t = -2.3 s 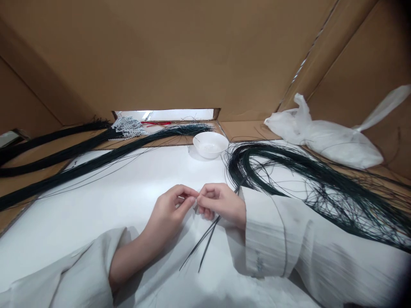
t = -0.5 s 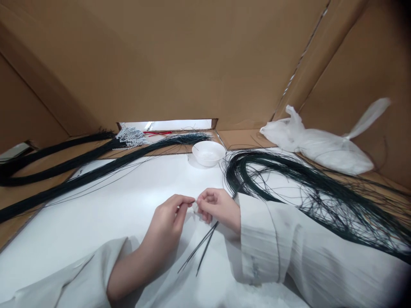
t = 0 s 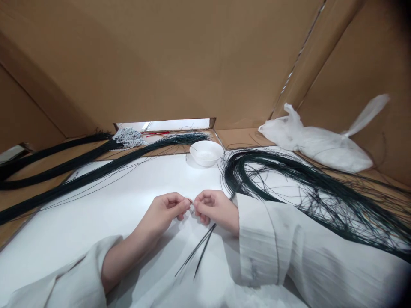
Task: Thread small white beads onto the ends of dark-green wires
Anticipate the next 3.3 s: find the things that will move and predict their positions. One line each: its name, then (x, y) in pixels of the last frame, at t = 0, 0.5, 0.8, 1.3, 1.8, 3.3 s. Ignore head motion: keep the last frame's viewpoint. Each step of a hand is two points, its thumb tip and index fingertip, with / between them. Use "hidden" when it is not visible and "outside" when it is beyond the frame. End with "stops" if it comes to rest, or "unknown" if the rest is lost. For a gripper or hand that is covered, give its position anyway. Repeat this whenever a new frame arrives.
small bunch of dark-green wires: (193, 204) (194, 204) (195, 205) (199, 210) (193, 208) (198, 205)
right hand: (192, 206)/(195, 206) (192, 206)/(194, 209) (191, 208)/(193, 209) (195, 198)/(192, 210) (190, 211)/(192, 209) (195, 205)/(192, 208)

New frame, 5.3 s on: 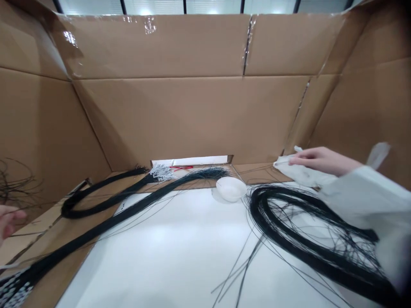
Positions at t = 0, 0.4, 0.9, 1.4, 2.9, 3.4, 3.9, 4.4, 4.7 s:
small bunch of dark-green wires: hidden hidden (251, 255) (234, 249) (212, 236) (212, 238) (214, 238) (220, 231) (218, 237)
right hand: (294, 157)/(297, 158) (207, 153)/(211, 149) (259, 268)/(236, 241) (238, 246)/(238, 249) (216, 236)/(213, 241) (219, 238)/(212, 242) (218, 239)/(215, 243) (222, 232)/(219, 235) (221, 239)/(218, 242)

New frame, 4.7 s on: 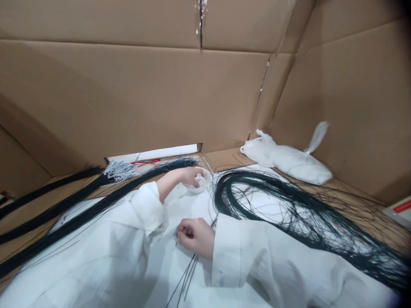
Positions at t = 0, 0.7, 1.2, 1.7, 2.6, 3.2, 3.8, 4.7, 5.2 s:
small bunch of dark-green wires: (178, 234) (176, 237) (175, 238) (175, 238) (177, 234) (184, 217) (190, 208) (191, 203) (187, 209)
pinch of small white beads: hidden (196, 175) (196, 175) (191, 189) (180, 202) (173, 209) stops
left hand: (197, 185)/(204, 178) (200, 177)/(197, 178) (197, 177)/(197, 177) (190, 186)/(193, 191) (178, 203)/(182, 205) (154, 215)/(151, 204) (175, 229)/(167, 199) (175, 211)/(174, 199) (172, 214)/(176, 214)
right hand: (181, 235)/(178, 240) (180, 239)/(176, 242) (180, 238)/(176, 242) (180, 240)/(176, 243) (180, 234)/(178, 240) (180, 217)/(185, 221) (187, 203)/(191, 209) (187, 200)/(191, 204) (183, 208)/(188, 211)

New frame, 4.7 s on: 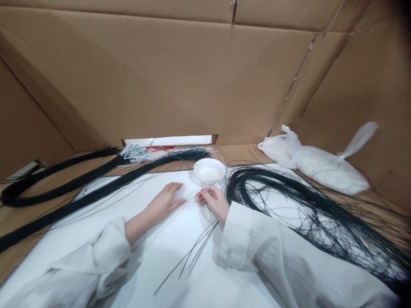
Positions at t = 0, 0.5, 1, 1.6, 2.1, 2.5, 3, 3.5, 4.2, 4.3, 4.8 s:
small bunch of dark-green wires: (202, 193) (198, 199) (195, 200) (198, 200) (195, 199) (195, 199) (194, 199) (194, 199) (195, 196) (194, 197) (196, 203)
left hand: (185, 199)/(185, 187) (183, 201)/(185, 202) (184, 203)/(187, 204) (180, 202)/(186, 204) (183, 199)/(186, 201) (181, 198)/(184, 198) (183, 197)/(187, 199) (183, 201)/(186, 203) (180, 194)/(187, 197) (178, 195)/(185, 197) (180, 209)/(184, 210)
right hand: (199, 190)/(202, 194) (194, 197)/(199, 201) (192, 199)/(196, 202) (194, 198)/(197, 203) (192, 197)/(194, 201) (191, 198)/(194, 202) (191, 196)/(194, 201) (191, 199)/(194, 203) (191, 195)/(194, 199) (192, 196)/(195, 200) (194, 203)/(197, 206)

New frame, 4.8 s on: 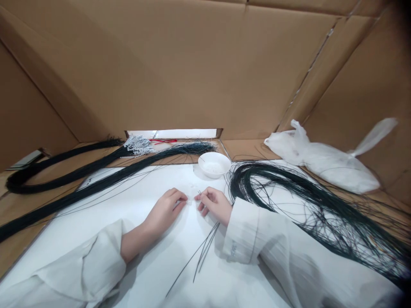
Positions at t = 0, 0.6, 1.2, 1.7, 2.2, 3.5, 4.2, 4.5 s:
small bunch of dark-green wires: (201, 196) (200, 198) (199, 197) (199, 197) (199, 198) (193, 215) stops
left hand: (184, 201)/(188, 202) (185, 202)/(189, 202) (185, 203)/(189, 202) (186, 202)/(190, 202) (185, 204)/(188, 204) (186, 221)/(186, 220) (188, 216)/(191, 216) (188, 216)/(192, 216)
right hand: (198, 196)/(201, 200) (197, 198)/(199, 202) (197, 198)/(198, 202) (197, 198)/(199, 202) (197, 198)/(199, 202) (195, 216)/(190, 217) (193, 215)/(191, 220) (193, 217)/(192, 221)

